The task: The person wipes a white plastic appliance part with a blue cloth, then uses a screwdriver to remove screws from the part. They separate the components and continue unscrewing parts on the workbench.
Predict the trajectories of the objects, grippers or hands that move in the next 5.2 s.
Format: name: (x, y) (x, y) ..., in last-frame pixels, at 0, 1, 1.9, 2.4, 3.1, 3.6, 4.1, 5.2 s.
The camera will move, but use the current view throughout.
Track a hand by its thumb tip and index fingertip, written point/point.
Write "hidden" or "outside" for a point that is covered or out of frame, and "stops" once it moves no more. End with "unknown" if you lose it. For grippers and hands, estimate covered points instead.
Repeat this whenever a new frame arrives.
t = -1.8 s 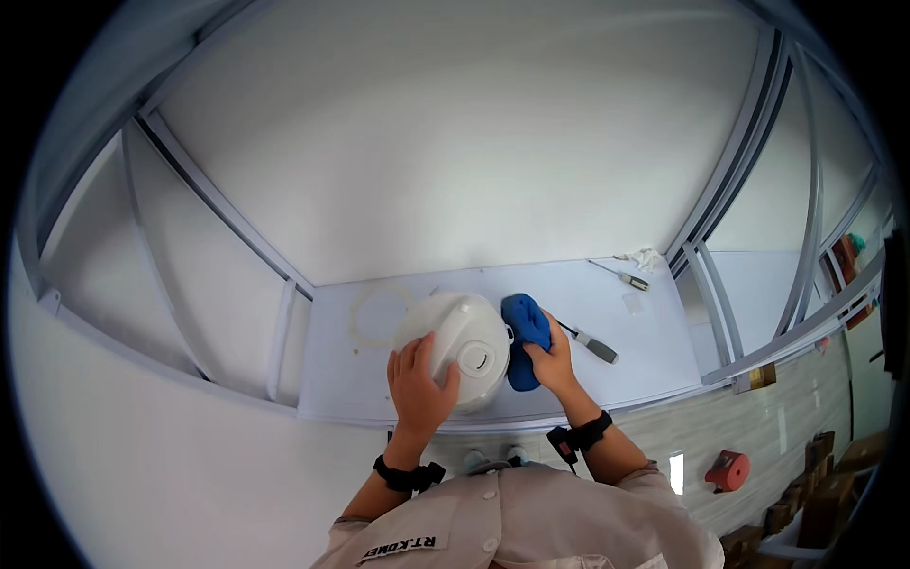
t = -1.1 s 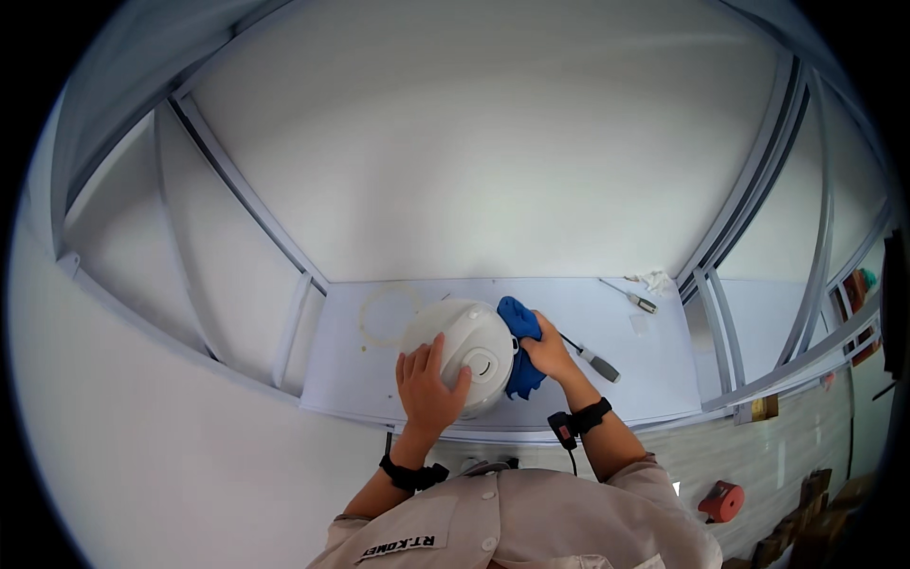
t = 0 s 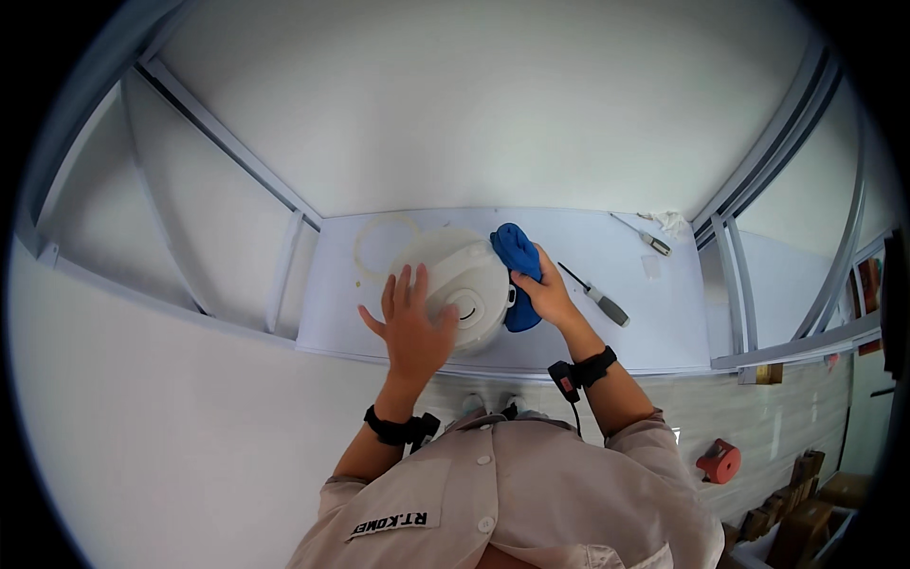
blue cloth: (518, 270) (521, 267) (523, 285) (505, 262) (521, 280) (489, 237) (517, 264) (517, 314)
left hand: (455, 311)/(422, 268) (457, 335)/(436, 270) (477, 321)/(432, 265) (476, 334)/(446, 271) (460, 336)/(448, 274) (463, 340)/(441, 263) (464, 332)/(444, 258) (473, 328)/(484, 265)
right hand: (510, 273)/(511, 245) (515, 273)/(513, 243) (513, 286)/(511, 272) (510, 281)/(501, 248) (510, 266)/(504, 249) (479, 277)/(453, 251) (519, 302)/(495, 280) (561, 303)/(565, 272)

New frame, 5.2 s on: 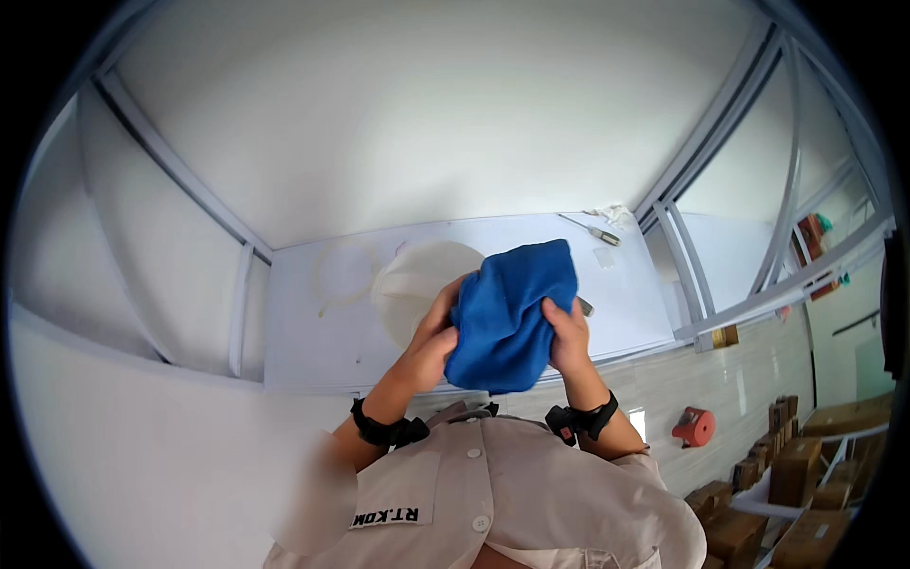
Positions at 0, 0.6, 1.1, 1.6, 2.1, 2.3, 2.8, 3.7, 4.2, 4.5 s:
blue cloth: (509, 316) (575, 342) (641, 316) (630, 307) (630, 308) (637, 306) stops
large gray-handled screwdriver with black shaft: (586, 307) (586, 307) (586, 307) (586, 307) (586, 307) (586, 307) (593, 297) (507, 329) (427, 342) (419, 337)
left hand: (470, 337)/(466, 275) (568, 307)/(554, 302) (638, 321)/(618, 273) (626, 333)/(628, 304) (623, 332)/(623, 309) (622, 328)/(620, 308) (554, 343)/(557, 332) (438, 345)/(441, 341) (397, 306)/(368, 277) (408, 303)/(381, 276)
right hand: (542, 300)/(538, 272) (594, 344)/(594, 318) (655, 308)/(663, 296) (631, 335)/(636, 302) (628, 334)/(630, 304) (624, 320)/(623, 296) (562, 316)/(561, 291) (523, 325)/(533, 305) (501, 315)/(517, 309) (493, 314)/(504, 300)

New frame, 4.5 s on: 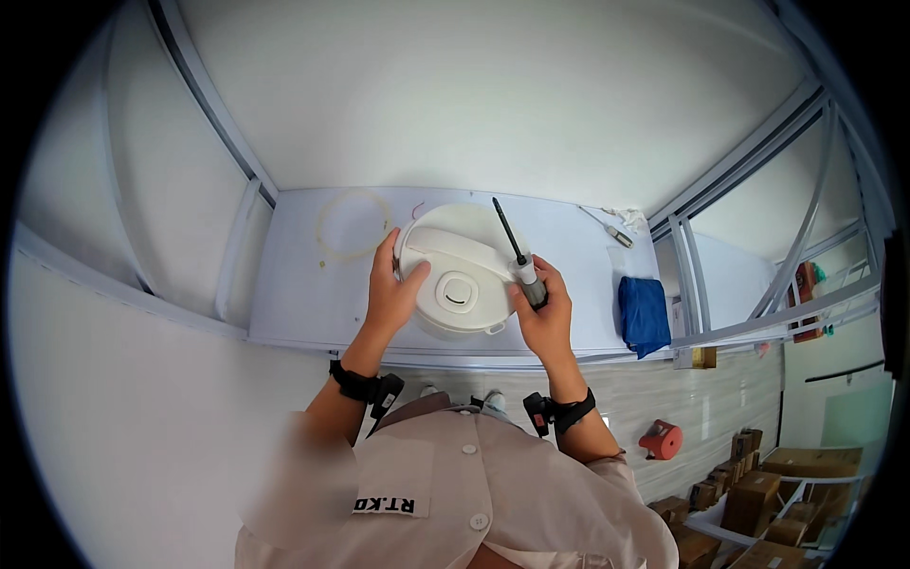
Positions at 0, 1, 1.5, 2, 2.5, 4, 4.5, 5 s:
white round cooker lid: (464, 266) (489, 250) (603, 268) (595, 286) (567, 293) (560, 284) stops
large gray-handled screwdriver with black shaft: (528, 276) (558, 276) (630, 296) (652, 296) (603, 290) (621, 325) (622, 319) (621, 313)
left hand: (424, 263)/(398, 230) (452, 254)/(423, 198) (561, 299)/(585, 254) (579, 321)/(591, 318) (555, 334)/(565, 326) (557, 332)/(567, 311) stops
right hand: (513, 288)/(526, 276) (534, 280)/(549, 273) (604, 294)/(614, 282) (634, 299)/(629, 303) (592, 302)/(595, 306) (628, 333)/(630, 322) (627, 325)/(631, 316) (622, 316)/(632, 301)

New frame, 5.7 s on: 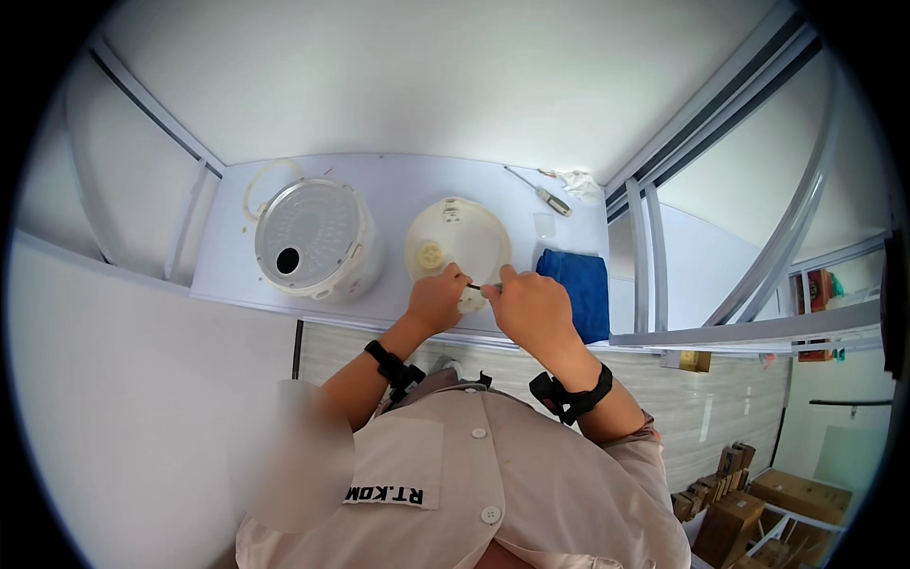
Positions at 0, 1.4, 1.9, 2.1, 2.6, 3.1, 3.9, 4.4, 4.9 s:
large gray-handled screwdriver with black shaft: (488, 289) (481, 280) (479, 275) (480, 271) (477, 276) (475, 278) (476, 273) (473, 277) (483, 268)
right hand: (488, 293)/(509, 290) (480, 297)/(483, 258) (484, 282)/(484, 244) (468, 287)/(480, 246) (478, 288)/(479, 253) (486, 287)/(482, 253) (481, 285)/(484, 252) (473, 289)/(469, 253) (477, 282)/(486, 241)

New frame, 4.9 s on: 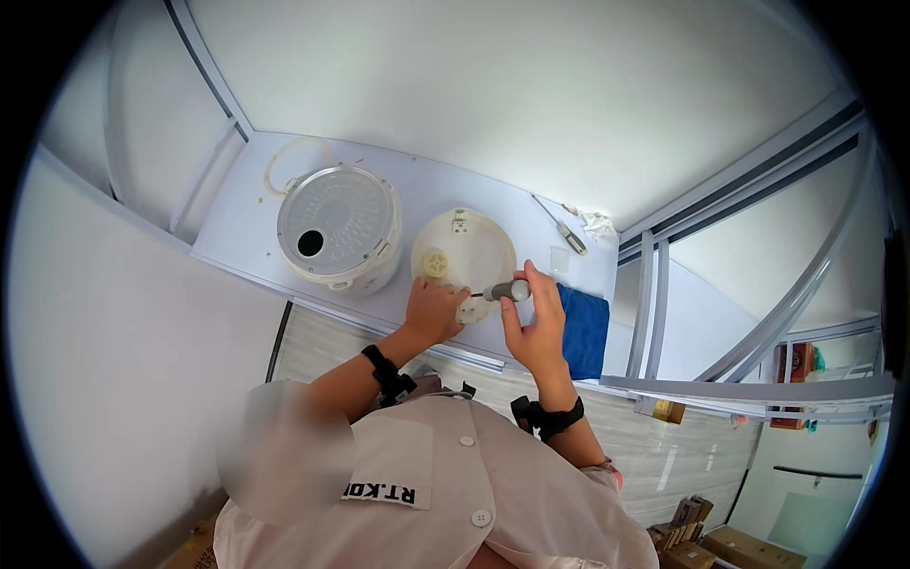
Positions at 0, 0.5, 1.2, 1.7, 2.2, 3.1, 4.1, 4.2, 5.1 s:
large gray-handled screwdriver with black shaft: (503, 292) (505, 293) (502, 292) (506, 292) (506, 291) (528, 287) (552, 293) (560, 298) (597, 349)
small screw: hidden hidden hidden hidden hidden hidden (491, 287) (499, 289) (530, 324)
left hand: (458, 320)/(466, 293) (456, 321)/(465, 292) (457, 321)/(465, 292) (458, 322)/(465, 292) (468, 314)/(466, 292) (473, 296)/(469, 296) (490, 299)/(482, 295) (498, 307)/(493, 303) (516, 327)/(520, 324)
right hand: (494, 303)/(512, 267) (501, 301)/(512, 270) (502, 302)/(510, 261) (496, 299)/(510, 258) (498, 297)/(517, 255) (517, 292)/(544, 253) (538, 296)/(572, 263) (546, 300)/(581, 269) (588, 350)/(621, 332)

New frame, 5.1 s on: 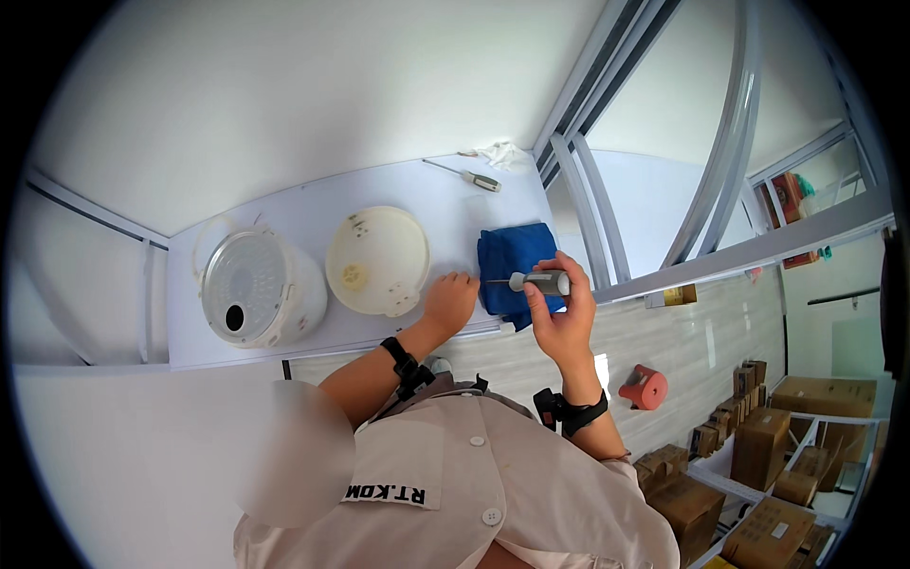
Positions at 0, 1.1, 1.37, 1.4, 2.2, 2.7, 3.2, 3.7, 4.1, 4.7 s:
large gray-handled screwdriver with black shaft: (536, 282) (519, 278) (499, 273) (494, 273) (434, 285) (427, 294) stops
small screw: (479, 282) (470, 280) (458, 285) (458, 285) hidden hidden hidden hidden hidden hidden
left hand: (467, 291)/(471, 286) (464, 296)/(463, 285) (450, 299)/(443, 284) (445, 299)/(437, 283) (420, 319)/(403, 284) (424, 320)/(408, 282) (425, 325)/(405, 293) stops
right hand: (529, 287)/(553, 253) (511, 283)/(531, 250) (493, 279)/(512, 244) (487, 279)/(506, 244) (426, 293)/(439, 258) (416, 302)/(432, 275) stops

